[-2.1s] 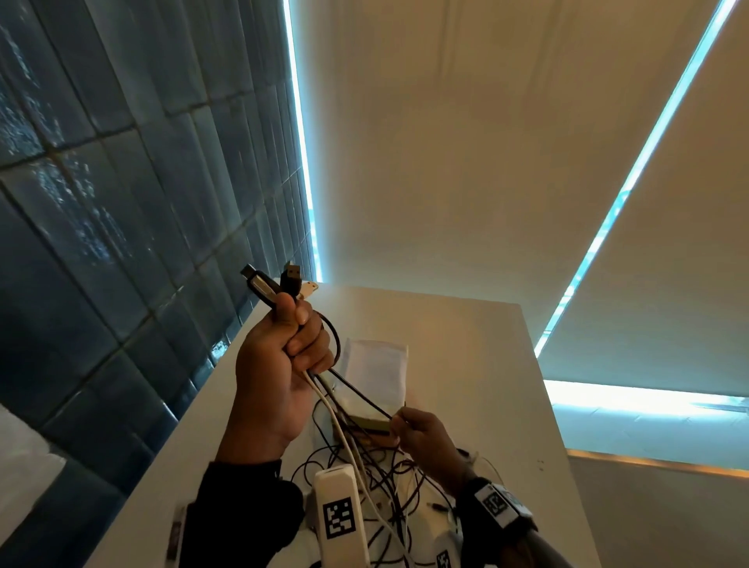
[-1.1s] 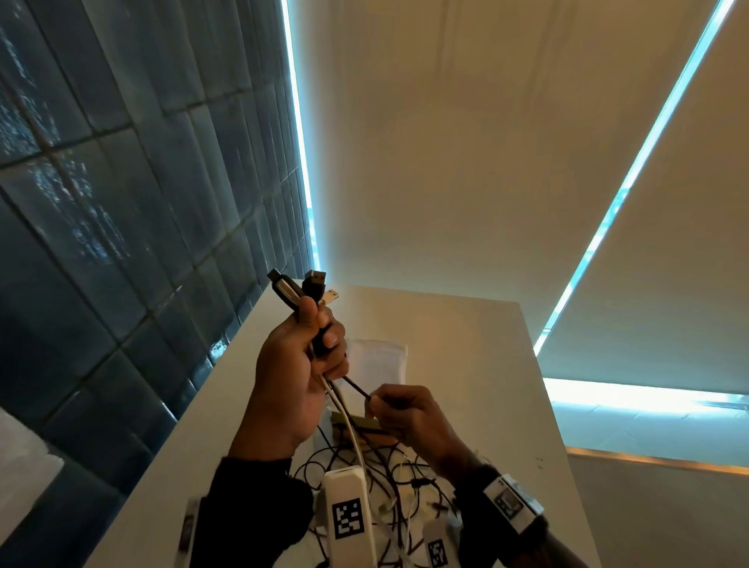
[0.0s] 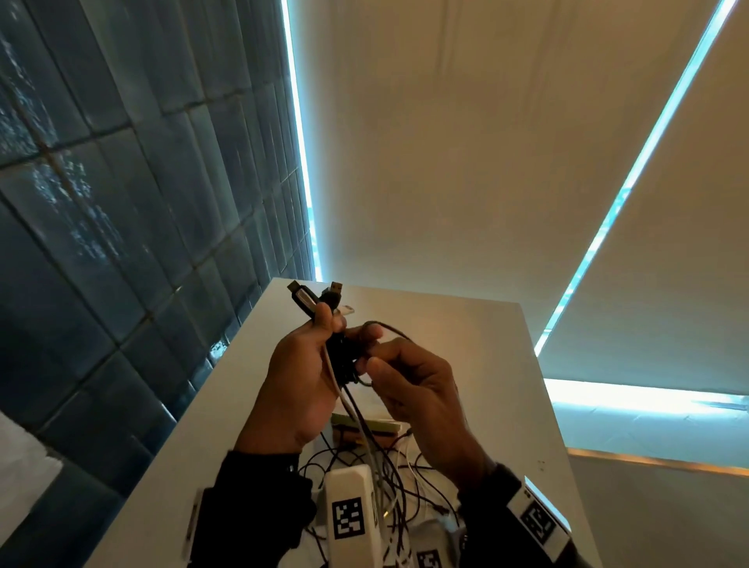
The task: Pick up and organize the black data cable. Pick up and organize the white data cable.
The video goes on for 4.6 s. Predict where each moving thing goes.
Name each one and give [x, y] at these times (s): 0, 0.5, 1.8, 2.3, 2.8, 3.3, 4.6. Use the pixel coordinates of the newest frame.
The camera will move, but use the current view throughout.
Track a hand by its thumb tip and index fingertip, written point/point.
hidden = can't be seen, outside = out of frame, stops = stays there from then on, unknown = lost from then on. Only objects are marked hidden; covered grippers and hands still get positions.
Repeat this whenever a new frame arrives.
bundle of black and white data cables: [339, 357] [309, 350] hidden [327, 359] [349, 371] [343, 361] [362, 367]
white data cable: hidden hidden [452, 439] [452, 439] [452, 439] [446, 422] [384, 340]
left hand: [323, 304]/[344, 327] [294, 296]/[310, 322] unknown
right hand: [374, 360]/[365, 372] [424, 413]/[427, 439] unknown

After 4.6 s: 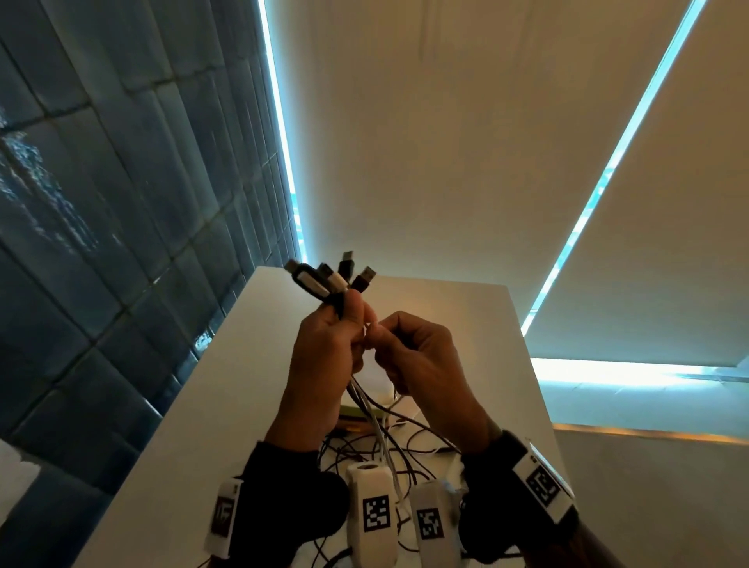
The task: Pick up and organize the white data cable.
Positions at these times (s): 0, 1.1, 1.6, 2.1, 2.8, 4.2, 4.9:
bundle of black and white data cables: [349, 357] [324, 364] [324, 346] [325, 349] [304, 356] [292, 353] [281, 350]
white data cable: [370, 330] [401, 413] [375, 345] [365, 390] [371, 329] [361, 372] [334, 379]
left hand: [354, 293]/[376, 321] [314, 281]/[329, 324] [304, 275]/[344, 292] [308, 270]/[329, 319] [289, 281]/[308, 322] [275, 282]/[294, 320] [252, 274]/[275, 311]
right hand: [375, 327]/[369, 345] [404, 397]/[401, 412] [384, 358]/[382, 379] [374, 398]/[374, 416] [403, 332]/[399, 342] [404, 370]/[399, 378] [374, 400]/[373, 417]

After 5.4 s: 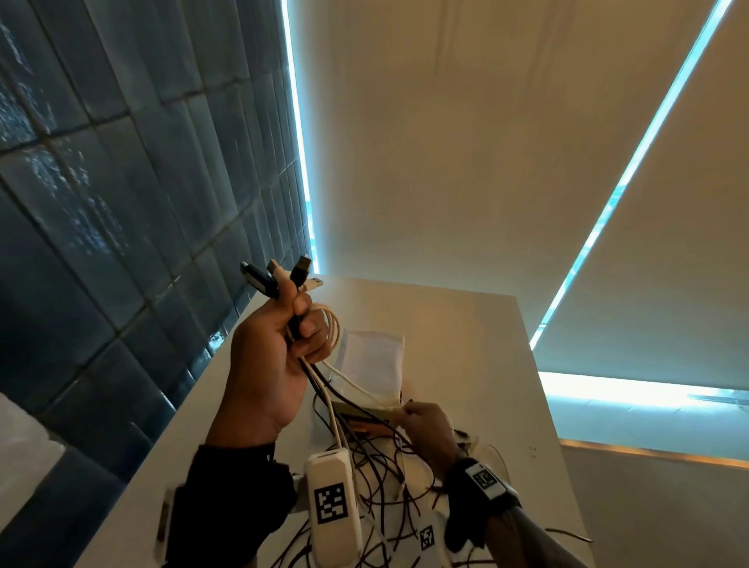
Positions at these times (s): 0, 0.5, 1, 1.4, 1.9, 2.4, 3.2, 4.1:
bundle of black and white data cables: [298, 345] [318, 348] [280, 339] [310, 347] hidden hidden [321, 339] [339, 351]
white data cable: [345, 377] [345, 325] [345, 370] [430, 383] hidden hidden [422, 352] [423, 424]
left hand: [281, 274]/[301, 311] [310, 286]/[338, 305] [255, 265]/[270, 299] [309, 283]/[334, 304] unknown
right hand: [395, 412]/[391, 427] [358, 331]/[353, 341] [407, 402]/[404, 425] [542, 429]/[543, 447] unknown

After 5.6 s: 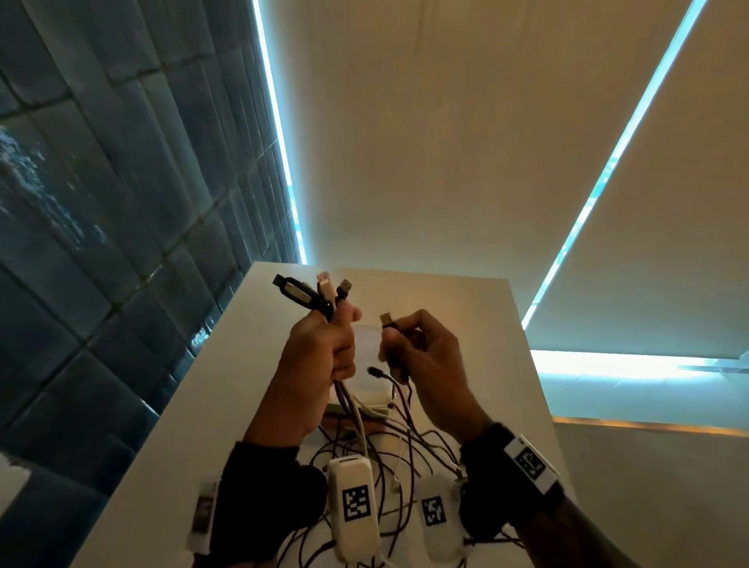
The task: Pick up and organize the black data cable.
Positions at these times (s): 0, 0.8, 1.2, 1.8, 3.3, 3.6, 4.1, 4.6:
bundle of black and white data cables: [337, 357] [331, 363] [309, 359] [291, 361] [276, 359] [296, 353] [280, 350] [264, 360]
black data cable: [398, 345] [351, 341] [350, 380] [354, 394] [357, 379] [361, 305] [335, 363] [335, 382]
left hand: [347, 304]/[361, 322] [334, 300]/[351, 322] [293, 279]/[303, 330] [266, 284]/[294, 320] [252, 278]/[276, 322] [279, 283]/[298, 322] [251, 277]/[276, 320] [234, 277]/[257, 327]
right hand: [388, 334]/[389, 335] [363, 344]/[357, 361] [370, 387]/[370, 411] [389, 409]/[387, 429] [415, 395]/[408, 411] [394, 331]/[386, 344] [360, 381]/[359, 399] [377, 405]/[378, 422]

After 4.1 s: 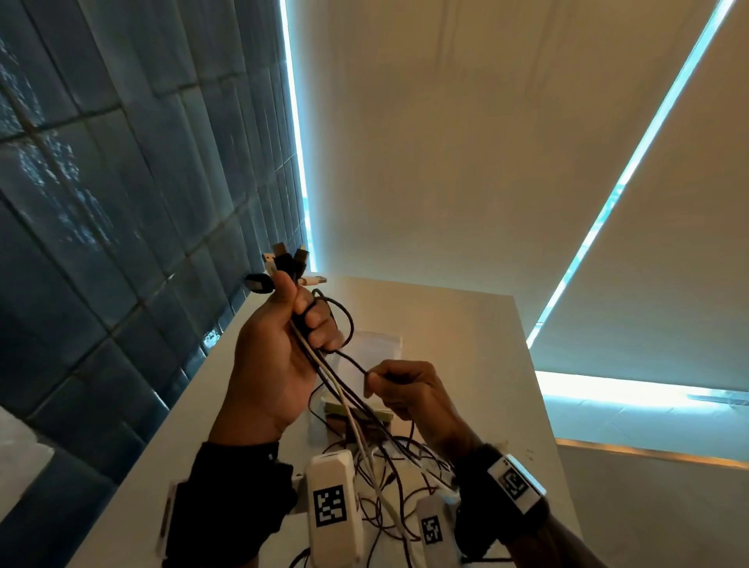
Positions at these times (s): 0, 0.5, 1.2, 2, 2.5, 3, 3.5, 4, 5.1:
bundle of black and white data cables: [304, 340] [292, 346] [314, 351] [275, 343] [262, 339] [313, 350] [317, 345] [288, 348] [289, 345]
black data cable: [351, 357] [349, 377] [353, 323] [357, 375] [411, 387] [393, 327] [376, 340] [344, 373] [331, 350]
left hand: [281, 273]/[303, 312] [269, 271]/[288, 315] [300, 290]/[315, 324] [247, 269]/[265, 312] [238, 267]/[259, 307] [311, 279]/[321, 318] [305, 279]/[313, 308] [261, 275]/[272, 311] [263, 283]/[280, 317]
right hand: [372, 378]/[370, 395] [384, 406]/[384, 422] [377, 331]/[361, 335] [425, 406]/[431, 433] [561, 428]/[556, 454] [448, 336]/[427, 334] [380, 380]/[376, 396] [391, 399]/[388, 417] [351, 374]/[345, 392]

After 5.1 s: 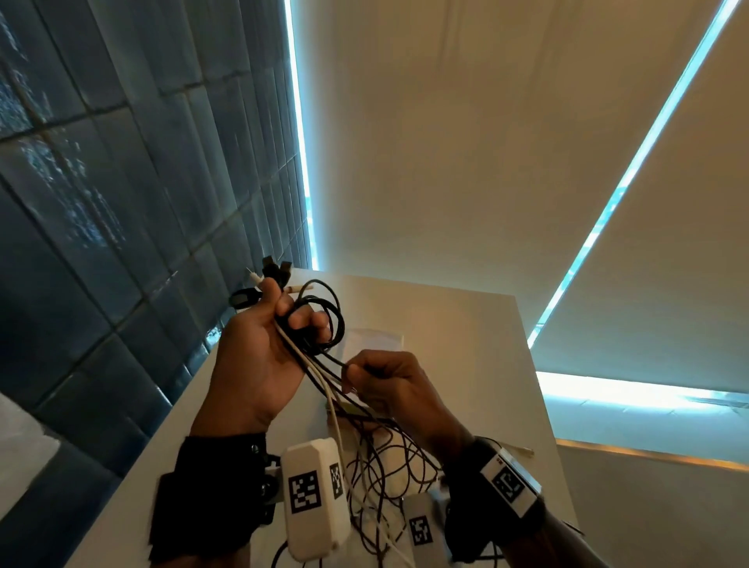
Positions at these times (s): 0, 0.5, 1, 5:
bundle of black and white data cables: [293, 340] [276, 345] [267, 353] [341, 340]
black data cable: [334, 345] [332, 371] [338, 330] [379, 354]
left hand: [267, 279]/[284, 311] [241, 271]/[258, 307] [252, 280]/[262, 317] [302, 250]/[316, 287]
right hand: [353, 370]/[347, 386] [369, 402]/[371, 420] [379, 353]/[371, 363] [414, 379]/[410, 403]

